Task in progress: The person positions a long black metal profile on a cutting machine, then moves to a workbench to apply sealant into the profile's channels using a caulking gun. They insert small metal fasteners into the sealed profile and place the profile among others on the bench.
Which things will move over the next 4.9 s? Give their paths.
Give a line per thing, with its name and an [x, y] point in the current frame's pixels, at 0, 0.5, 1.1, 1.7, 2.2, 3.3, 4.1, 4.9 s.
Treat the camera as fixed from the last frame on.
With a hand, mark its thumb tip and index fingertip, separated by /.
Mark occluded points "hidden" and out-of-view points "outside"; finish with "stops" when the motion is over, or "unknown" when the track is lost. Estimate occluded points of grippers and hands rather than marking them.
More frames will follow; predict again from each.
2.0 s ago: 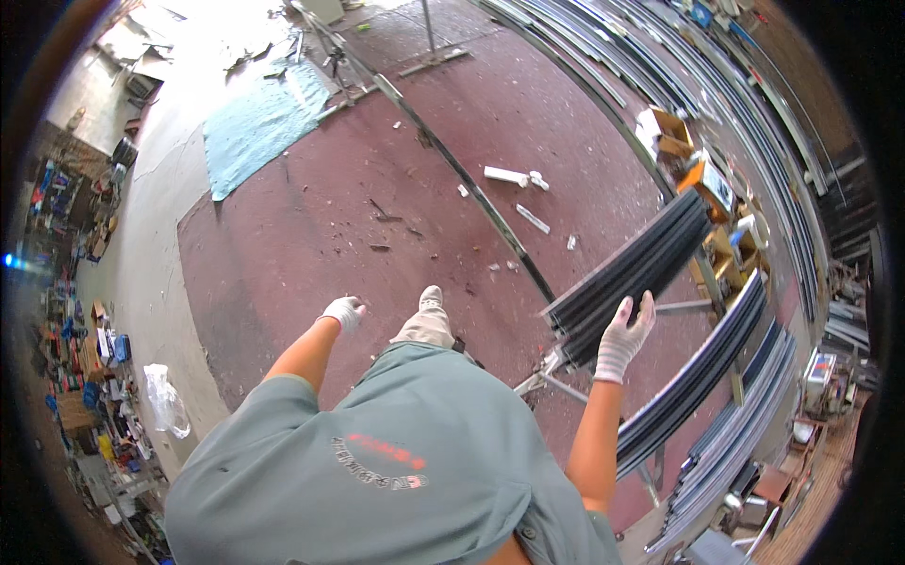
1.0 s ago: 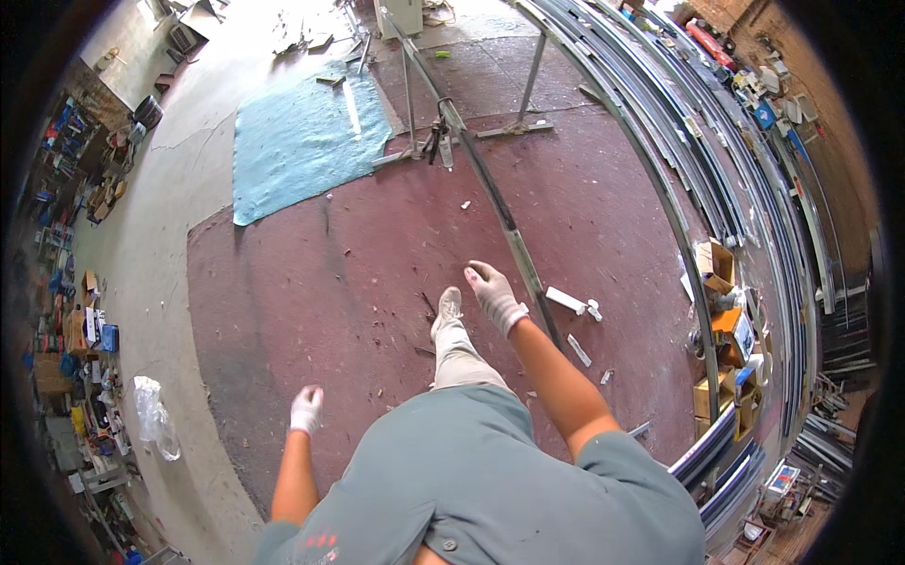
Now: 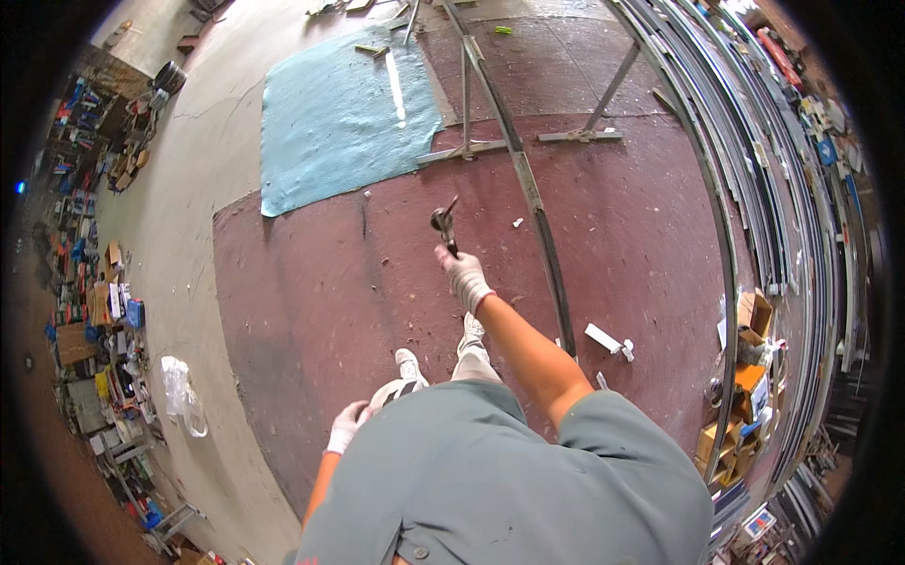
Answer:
caulking gun with sealant tube: [444, 226] [439, 410] outside outside outside outside stops
left hand: [371, 411]/[367, 404] [383, 342]/[423, 350] outside/[499, 559] outside outside outside outside outside
right hand: [439, 244]/[443, 268] [468, 490]/[466, 481] outside outside outside outside outside outside

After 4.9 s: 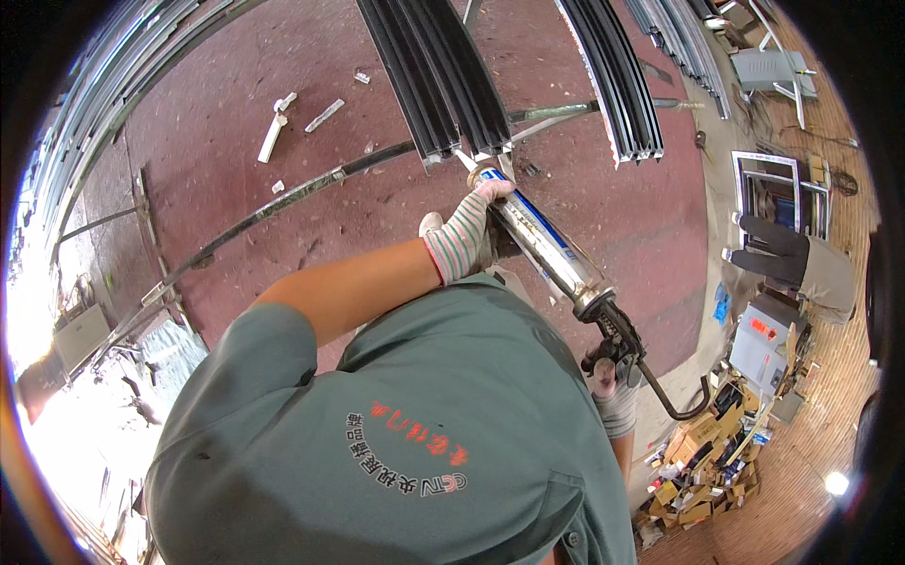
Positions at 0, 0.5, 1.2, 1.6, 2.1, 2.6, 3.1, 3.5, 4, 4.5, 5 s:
caulking gun with sealant tube: [559, 263] [558, 262] [572, 280] [577, 271] [578, 272] [582, 275] [585, 270] [586, 270] [580, 276] [623, 294] [670, 273]
left hand: [512, 183]/[519, 204] [511, 182]/[517, 205] [532, 201]/[533, 222] [538, 195]/[540, 215] [542, 197]/[542, 217] [550, 200]/[548, 221] [555, 192]/[553, 211] [556, 193]/[554, 212] [553, 205]/[547, 223] [615, 216]/[605, 236] [665, 208]/[655, 224]
right hand: [592, 359]/[598, 356] [586, 360]/[593, 357] [593, 378]/[604, 368] [600, 366]/[604, 359] [610, 366]/[609, 364] [604, 373]/[605, 365] [607, 365]/[609, 361] [607, 366]/[606, 361] [636, 374]/[602, 367] [628, 382]/[619, 358] [680, 355]/[673, 347]

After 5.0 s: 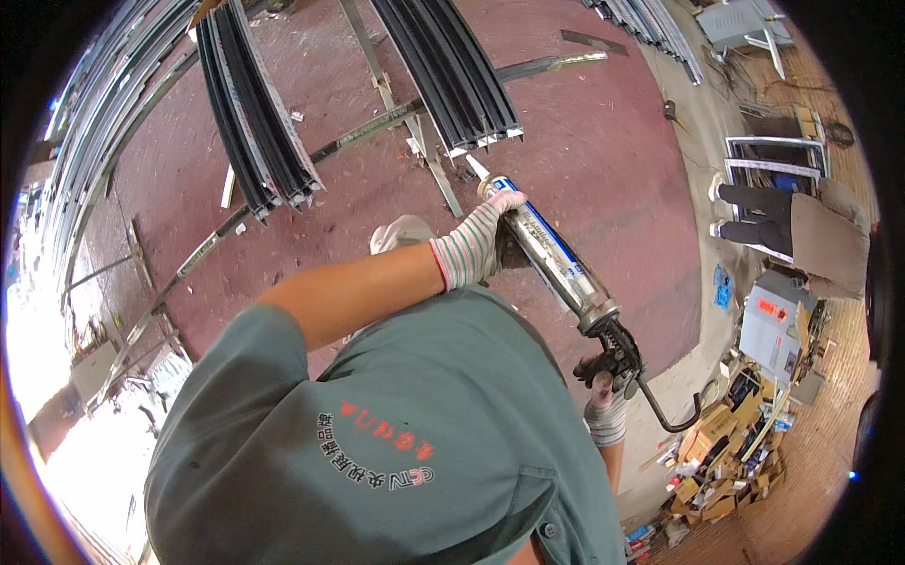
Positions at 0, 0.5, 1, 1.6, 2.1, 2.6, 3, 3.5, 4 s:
caulking gun with sealant tube: [563, 274] [566, 249] [570, 247] [567, 250] [580, 247] stops
left hand: [526, 194]/[529, 217] [517, 178]/[520, 197] [518, 178]/[521, 194] [517, 181]/[522, 196] [534, 174]/[541, 193] [532, 174]/[535, 194] [535, 175]/[538, 195] [543, 172]/[545, 194] [542, 172]/[545, 193]
right hand: [598, 374]/[596, 362] [617, 340]/[613, 343] [623, 338]/[622, 336] [615, 343]/[616, 340] [627, 345]/[622, 344] [621, 340]/[617, 335] stops

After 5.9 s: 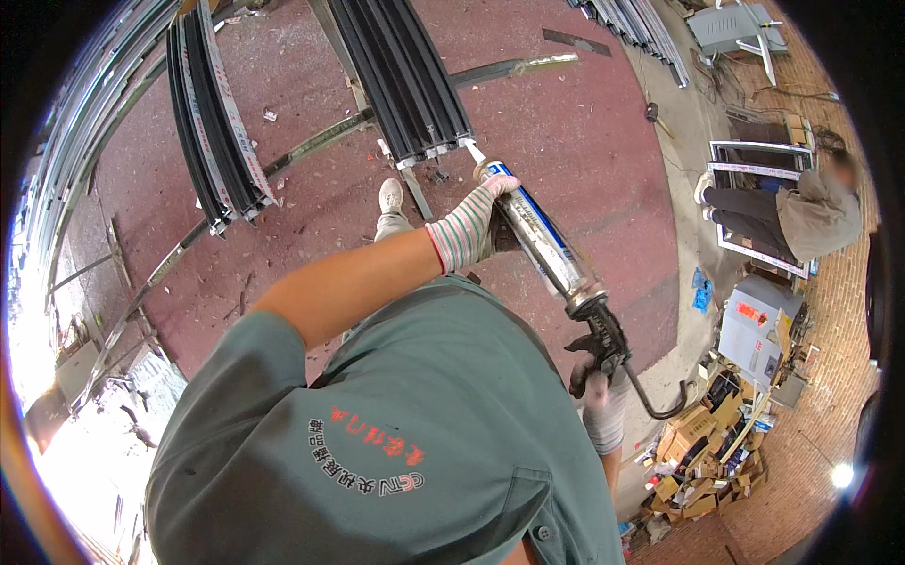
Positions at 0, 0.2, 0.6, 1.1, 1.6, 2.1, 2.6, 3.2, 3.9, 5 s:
caulking gun with sealant tube: [553, 254] [550, 260] [566, 267] [635, 209] [696, 125] [678, 20] outside outside hidden hidden
left hand: [519, 181]/[519, 201] [516, 189]/[518, 207] [535, 197]/[531, 220] [630, 166]/[617, 189] [694, 96]/[688, 119] outside/[670, 14] outside unknown
right hand: [598, 362]/[589, 341] [621, 362]/[583, 354] [642, 381]/[592, 364] [698, 317]/[665, 272] [725, 197]/[724, 181] [713, 70]/[704, 55] outside outside unknown

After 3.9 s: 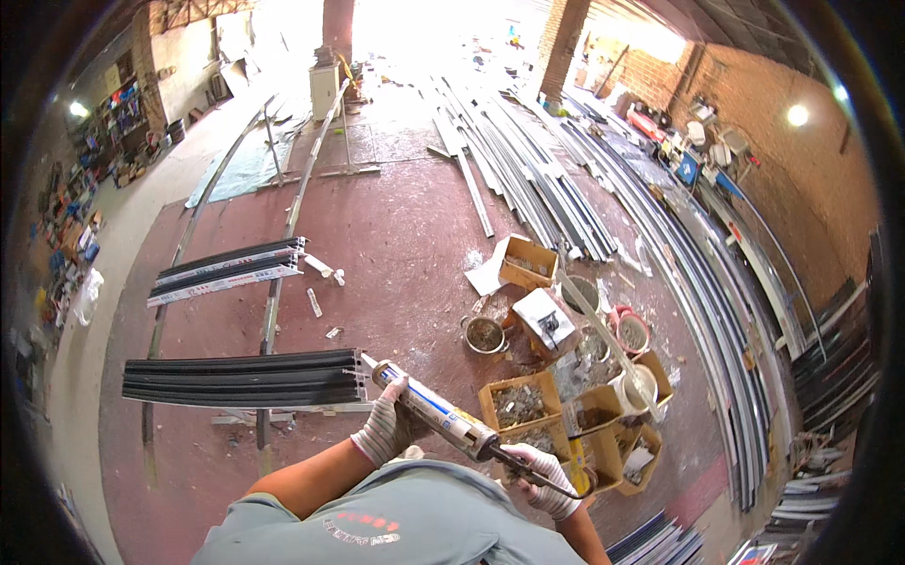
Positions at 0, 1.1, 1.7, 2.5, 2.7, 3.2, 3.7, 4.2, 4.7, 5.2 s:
caulking gun with sealant tube: [447, 420] [451, 327] [442, 335] [441, 337] [441, 337] [439, 336] [439, 335] [441, 327] stops
left hand: [402, 377]/[419, 386] [390, 343]/[406, 344] [387, 359]/[400, 367] [384, 360]/[398, 367] [386, 360]/[400, 368] [386, 358]/[399, 369] [387, 357]/[398, 367] [391, 344]/[395, 358] stops
right hand: [510, 483]/[503, 452] [522, 303]/[505, 306] [508, 303]/[500, 298] [516, 298]/[499, 288] [513, 300]/[502, 288] [506, 301]/[506, 288] [504, 305]/[507, 284] [506, 298]/[511, 280] [510, 303]/[503, 284] [507, 297]/[509, 287]

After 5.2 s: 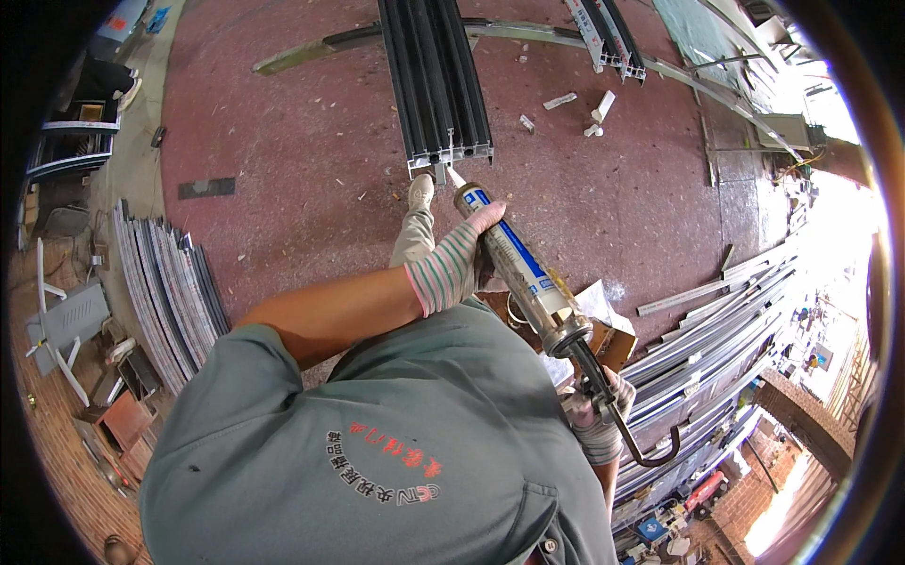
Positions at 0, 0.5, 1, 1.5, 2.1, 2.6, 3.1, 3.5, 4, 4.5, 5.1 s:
caulking gun with sealant tube: [534, 287] [542, 281] [542, 279] [555, 287] [554, 280] [558, 282] [556, 286] [551, 292] [601, 277] [673, 184] [679, 140]
left hand: [508, 206]/[494, 214] [519, 200]/[483, 196] [519, 202]/[488, 199] [532, 197]/[524, 217] [535, 210]/[464, 191] [538, 191]/[531, 225] [540, 204]/[502, 205] [539, 221]/[494, 206] [592, 200]/[580, 219] [652, 118]/[645, 145] [643, 84]/[638, 112]
right hand: [571, 389]/[585, 384] [573, 393]/[592, 377] [567, 392]/[596, 363] [576, 394]/[591, 382] [578, 388]/[589, 369] [582, 383]/[589, 379] [605, 425]/[595, 356] [607, 419]/[592, 361] [618, 375]/[616, 344] [713, 272]/[687, 261] [730, 204]/[721, 219]

